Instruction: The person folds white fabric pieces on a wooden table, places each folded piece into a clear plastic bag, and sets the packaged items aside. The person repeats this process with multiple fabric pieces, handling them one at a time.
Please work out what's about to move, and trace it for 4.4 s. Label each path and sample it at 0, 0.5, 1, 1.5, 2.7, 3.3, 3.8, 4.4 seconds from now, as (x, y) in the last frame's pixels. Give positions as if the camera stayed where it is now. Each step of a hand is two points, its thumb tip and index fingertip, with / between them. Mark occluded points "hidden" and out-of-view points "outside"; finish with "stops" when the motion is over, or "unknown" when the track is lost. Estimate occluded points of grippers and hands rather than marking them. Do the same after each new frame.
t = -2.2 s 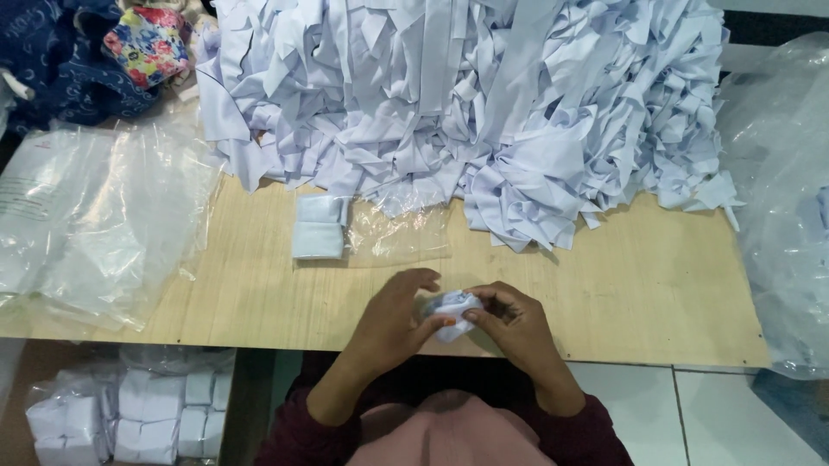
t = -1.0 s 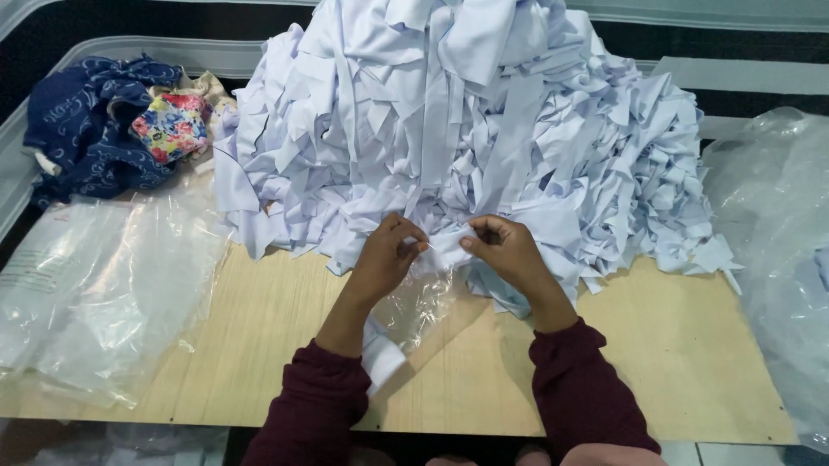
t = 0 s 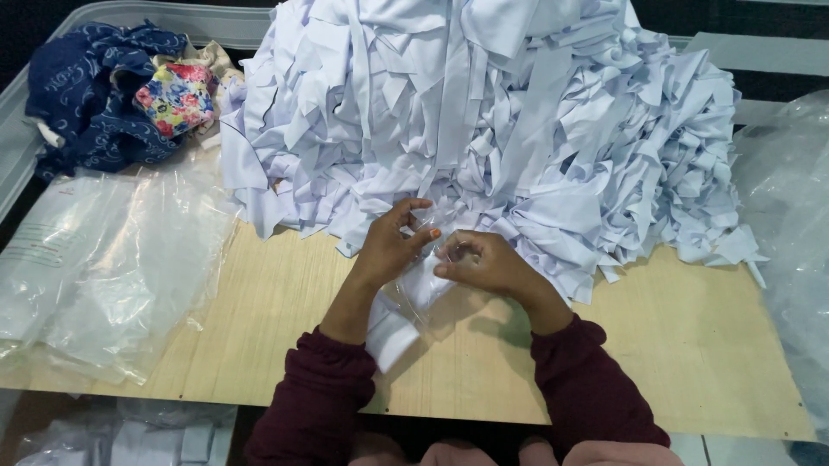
small folded white fabric bundle: (426, 281) (436, 292) (433, 299) (432, 303) (439, 302) (349, 285) (334, 283) (323, 286)
small clear plastic bag of folded fabric: (407, 304) (410, 304) (411, 307) (410, 310) (410, 306) (331, 284) (317, 281) (312, 276)
wide white fabric piece with curved edge: hidden hidden hidden hidden (537, 116) (537, 116) (535, 126) (533, 188)
left hand: (433, 232)/(428, 206) (432, 261)/(430, 248) (429, 255)/(430, 248) (431, 258)/(431, 248) (453, 309)/(437, 287) (354, 299)/(355, 281) (357, 283)/(344, 274) (382, 326)/(377, 305)
right hand: (436, 273)/(441, 260) (440, 272)/(440, 263) (433, 278)/(435, 275) (430, 286)/(441, 283) (466, 253)/(454, 232) (463, 239)/(454, 231) (467, 180)/(463, 172) (492, 282)/(500, 275)

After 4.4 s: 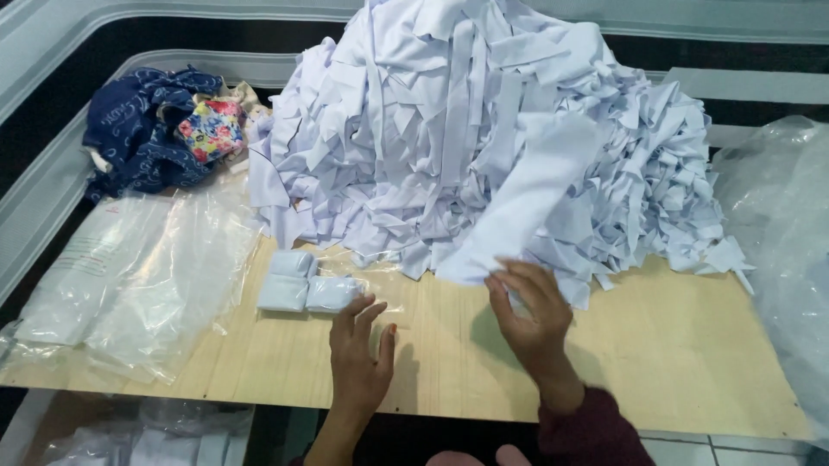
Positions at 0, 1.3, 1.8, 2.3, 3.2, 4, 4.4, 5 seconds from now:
wide white fabric piece with curved edge: (525, 201) (578, 388) (542, 379) (534, 367) (536, 367) (539, 363) (556, 377) (556, 377)
left hand: (389, 326)/(385, 306) (451, 382)/(450, 381) (386, 376)/(378, 373) (347, 332)/(342, 333) (374, 351)/(348, 329) (331, 379)/(335, 338) (461, 304)/(465, 281) (409, 104)/(406, 88)
right hand: (488, 281)/(495, 274) (722, 368)/(733, 352) (719, 364)/(711, 344) (725, 358)/(745, 340) (661, 356)/(673, 331) (659, 356)/(674, 332) (659, 355)/(672, 332) (661, 355)/(682, 334)

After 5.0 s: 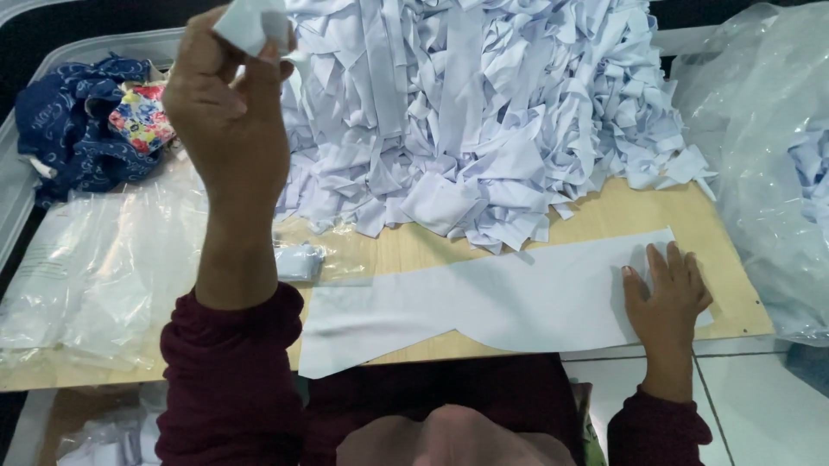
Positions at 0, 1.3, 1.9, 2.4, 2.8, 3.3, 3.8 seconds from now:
long white fabric strip with handwriting: (259, 28) (457, 199) (478, 175) (369, 212) (451, 255) (450, 294) (448, 293)
left hand: (271, 36)/(261, 17) (453, 149)/(467, 153) (390, 198)/(388, 200) (326, 178)/(338, 185) (251, 259)/(261, 263) (294, 296)/(294, 280) (261, 302)/(264, 302)
right hand: (629, 275)/(649, 251) (468, 258)/(529, 177) (564, 132)/(575, 141) (471, 254)/(455, 229) (679, 247)/(671, 231) (712, 266)/(706, 262) (656, 258)/(660, 255)

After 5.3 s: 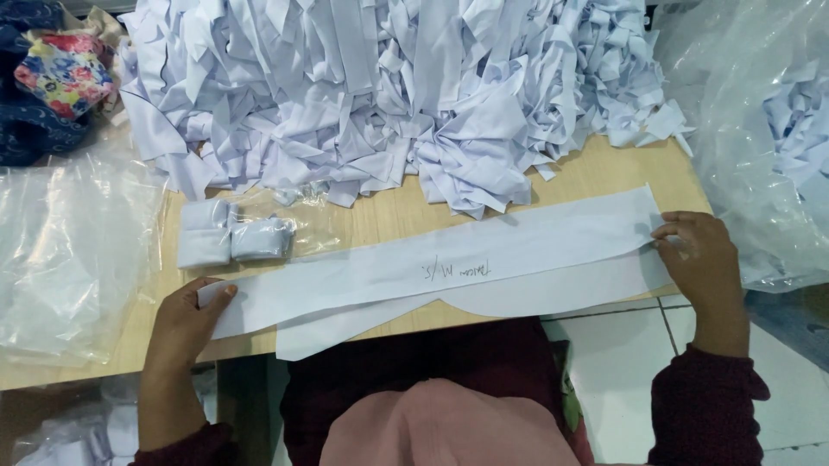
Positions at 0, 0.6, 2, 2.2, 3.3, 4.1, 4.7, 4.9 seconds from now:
wide white fabric piece with curved edge: (479, 296) (479, 296) (467, 296) (418, 307) (507, 270) (492, 268) (485, 265) (485, 265)
long white fabric strip with handwriting: (438, 264) (435, 262) (427, 257) (370, 274) (487, 229) (603, 204) (605, 204) (605, 220)
left hand: (232, 287)/(231, 288) (220, 280)/(228, 289) (234, 291)/(236, 294) (171, 295)/(164, 288) (399, 252)/(390, 242) (412, 251)/(409, 247) (432, 258)/(431, 241) (450, 284)/(425, 239)
right hand: (659, 242)/(658, 236) (682, 212)/(675, 210) (742, 211)/(738, 199) (739, 218)/(734, 207) (475, 253)/(501, 204) (549, 230)/(563, 231) (572, 230)/(585, 220) (624, 219)/(623, 220)

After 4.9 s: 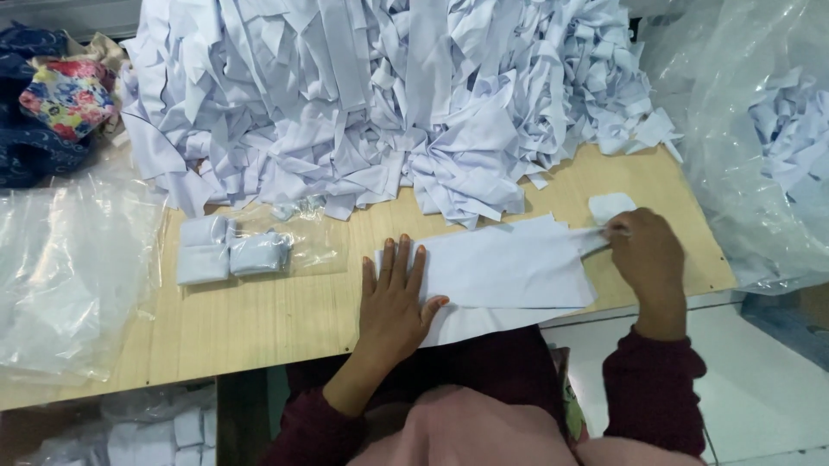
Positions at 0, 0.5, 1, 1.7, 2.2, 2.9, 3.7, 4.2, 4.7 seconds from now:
wide white fabric piece with curved edge: (482, 278) (482, 278) (482, 278) (464, 277) (452, 277) (423, 279) (418, 293) stops
long white fabric strip with handwriting: (600, 227) (637, 128) (636, 143) (634, 165) (634, 165) (586, 105) (476, 105) (507, 99) (507, 99)
short white fabric strip: hidden hidden hidden hidden hidden hidden (270, 163) (441, 181) (426, 261)
left hand: (447, 293)/(422, 249) (417, 297)/(394, 251) (354, 277)/(343, 264) (377, 275)/(362, 268) (352, 267)/(349, 260) (351, 266)/(344, 252) (255, 154)/(245, 142) (450, 245)/(442, 209) (371, 268)/(374, 267)
right hand: (618, 225)/(616, 226) outside/(826, 24) unknown

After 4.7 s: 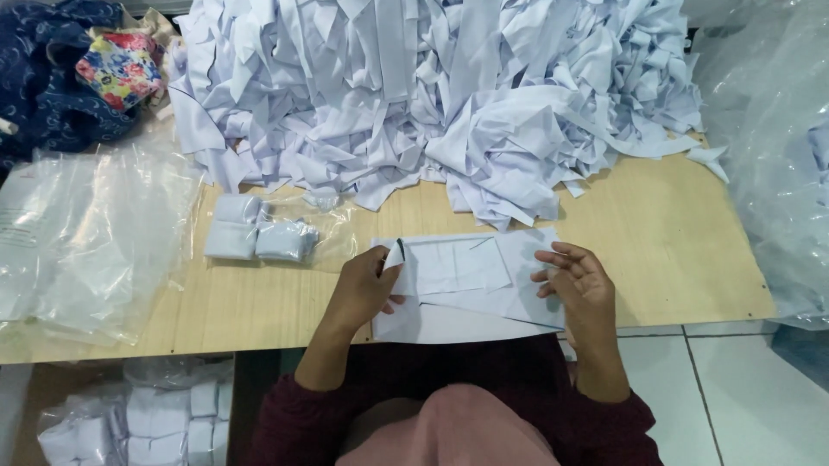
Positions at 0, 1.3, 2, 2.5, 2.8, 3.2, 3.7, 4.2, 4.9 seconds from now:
wide white fabric piece with curved edge: (469, 306) (469, 306) (459, 309) (462, 293) (456, 287) (458, 290) (464, 260) (461, 257) (466, 304)
left hand: (398, 267)/(400, 266) (376, 270)/(358, 266) (373, 343)/(373, 341) (374, 301)/(374, 298) (379, 301)/(377, 301) (378, 314)/(377, 311) (375, 255)/(374, 255) (380, 254)/(376, 251) (382, 338)/(379, 329)
right hand: (546, 274)/(553, 249) (544, 263)/(554, 259) (577, 335)/(569, 329) (570, 286)/(574, 275) (562, 312)/(565, 304) (566, 310)/(562, 305) (560, 242)/(556, 240) (555, 248)/(557, 237) (597, 321)/(584, 317)

